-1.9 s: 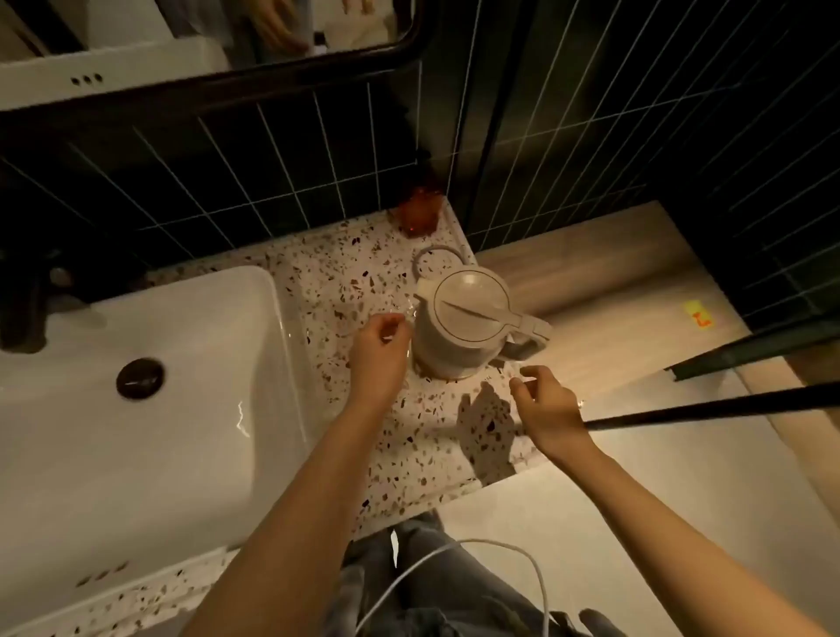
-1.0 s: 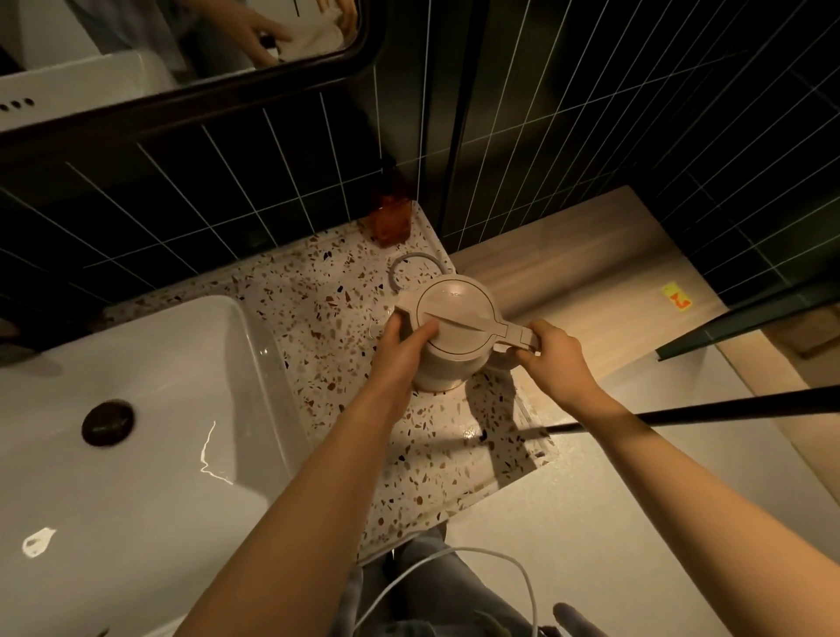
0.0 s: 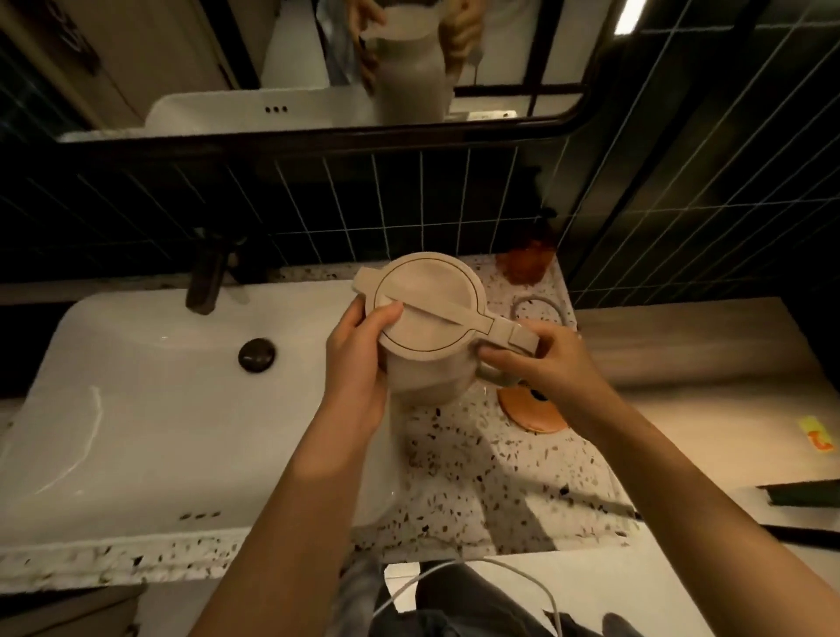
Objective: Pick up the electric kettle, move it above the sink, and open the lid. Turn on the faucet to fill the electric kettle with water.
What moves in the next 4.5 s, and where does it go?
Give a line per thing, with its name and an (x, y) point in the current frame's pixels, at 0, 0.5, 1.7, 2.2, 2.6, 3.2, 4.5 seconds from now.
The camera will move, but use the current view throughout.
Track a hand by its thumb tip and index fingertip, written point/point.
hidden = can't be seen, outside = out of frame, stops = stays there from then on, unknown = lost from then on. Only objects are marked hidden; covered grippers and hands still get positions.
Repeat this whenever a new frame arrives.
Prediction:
beige electric kettle: (429, 326) (206, 360) (134, 381) (124, 371) (130, 371) (171, 382) (212, 342)
left hand: (400, 308)/(398, 283) (192, 339)/(201, 314) (118, 349)/(123, 332) (101, 339)/(98, 305) (114, 334)/(108, 293) (151, 335)/(183, 338) (174, 313)/(192, 324)
right hand: (484, 357)/(494, 361) (276, 357)/(277, 391) (195, 378)/(208, 416) (194, 369)/(227, 406) (199, 364)/(221, 405) (240, 354)/(244, 385) (269, 321)/(269, 345)

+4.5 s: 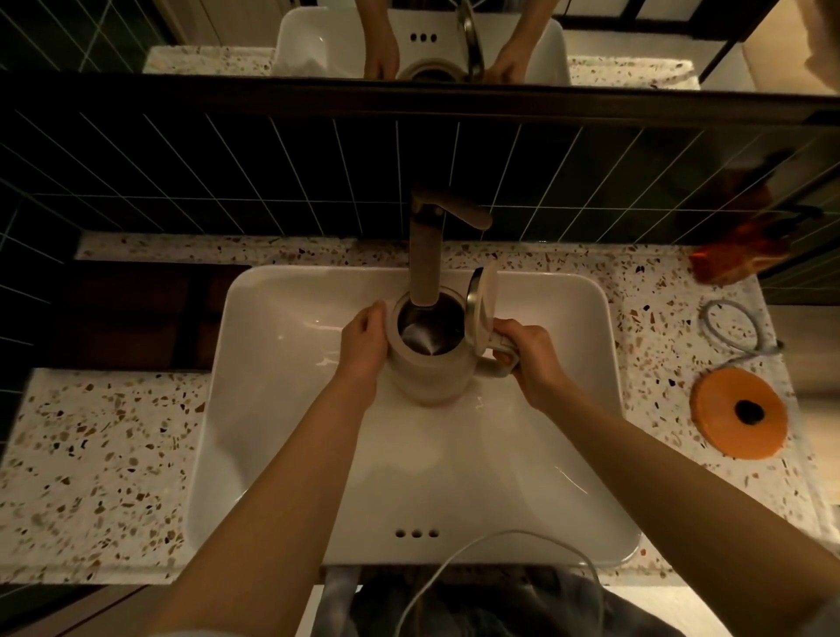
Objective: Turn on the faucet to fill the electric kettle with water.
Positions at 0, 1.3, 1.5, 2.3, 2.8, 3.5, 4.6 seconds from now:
left hand: (381, 303)/(401, 318) (464, 223)/(469, 184) (462, 216)/(465, 174) (455, 222)/(438, 168) (401, 290)/(409, 305) stops

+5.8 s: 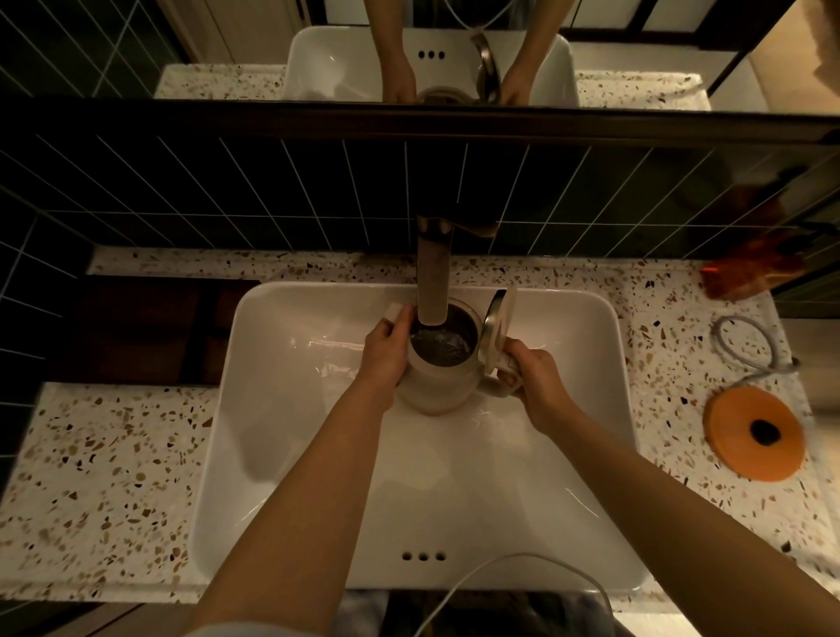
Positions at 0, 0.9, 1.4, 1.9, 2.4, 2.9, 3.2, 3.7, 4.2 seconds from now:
right hand: (502, 342)/(491, 364) (503, 342)/(497, 370) (501, 343)/(489, 364) (501, 342)/(488, 364) (505, 347)/(494, 360) (506, 345)/(489, 358) (496, 340)/(475, 350) (486, 332)/(479, 379) (485, 334)/(488, 379)

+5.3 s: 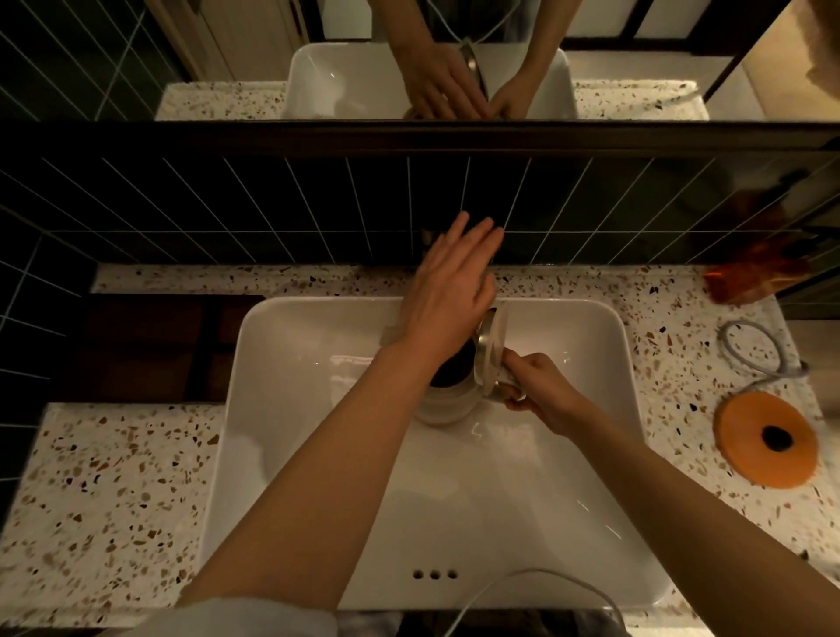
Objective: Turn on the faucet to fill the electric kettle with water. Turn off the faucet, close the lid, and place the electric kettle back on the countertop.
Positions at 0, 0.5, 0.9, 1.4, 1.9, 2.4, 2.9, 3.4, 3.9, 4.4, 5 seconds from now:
beige electric kettle: (454, 378) (454, 380) (451, 379) (436, 370) (438, 394) (460, 449) (530, 485) (731, 567) (806, 592) outside (824, 599)
left hand: (487, 269)/(492, 225) (486, 269)/(495, 230) (489, 271)/(501, 241) (390, 344)/(392, 342) (402, 378)/(402, 379) (423, 409)/(392, 368) outside/(633, 489) outside outside outside outside/(750, 473)
right hand: (493, 350)/(494, 381) (491, 351)/(497, 382) (491, 352)/(496, 380) (485, 353)/(489, 384) (494, 374)/(497, 418) (537, 439)/(514, 461) (617, 509)/(574, 513) (831, 589)/(746, 598) outside/(805, 598) outside/(839, 631) outside/(838, 626)

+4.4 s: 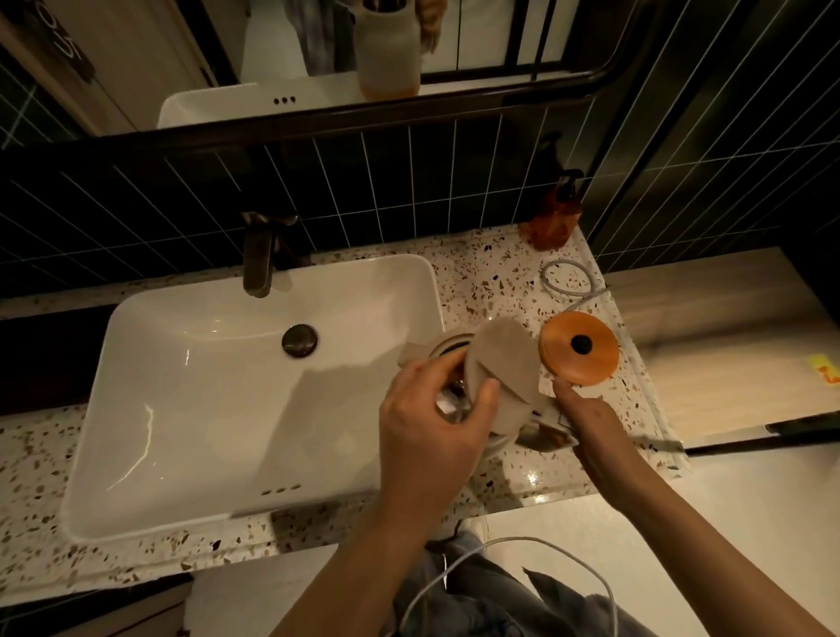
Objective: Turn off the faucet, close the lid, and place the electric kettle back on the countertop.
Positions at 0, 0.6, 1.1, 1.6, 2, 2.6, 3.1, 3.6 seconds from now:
beige electric kettle: (480, 391) (474, 392) (472, 394) (478, 391) (590, 327) (626, 310) (624, 316) (624, 317)
left hand: (498, 384)/(475, 338) (466, 385)/(406, 311) (456, 391)/(423, 344) (458, 379)/(448, 352) (566, 307)/(551, 295) (604, 295)/(597, 287) (608, 304)/(590, 295) (610, 308)/(582, 300)
right hand: (558, 384)/(534, 434) (558, 382)/(538, 433) (575, 371)/(543, 441) (557, 388)/(548, 435) (683, 318)/(671, 376) (686, 304)/(683, 321) (676, 317)/(685, 330) (678, 312)/(692, 324)

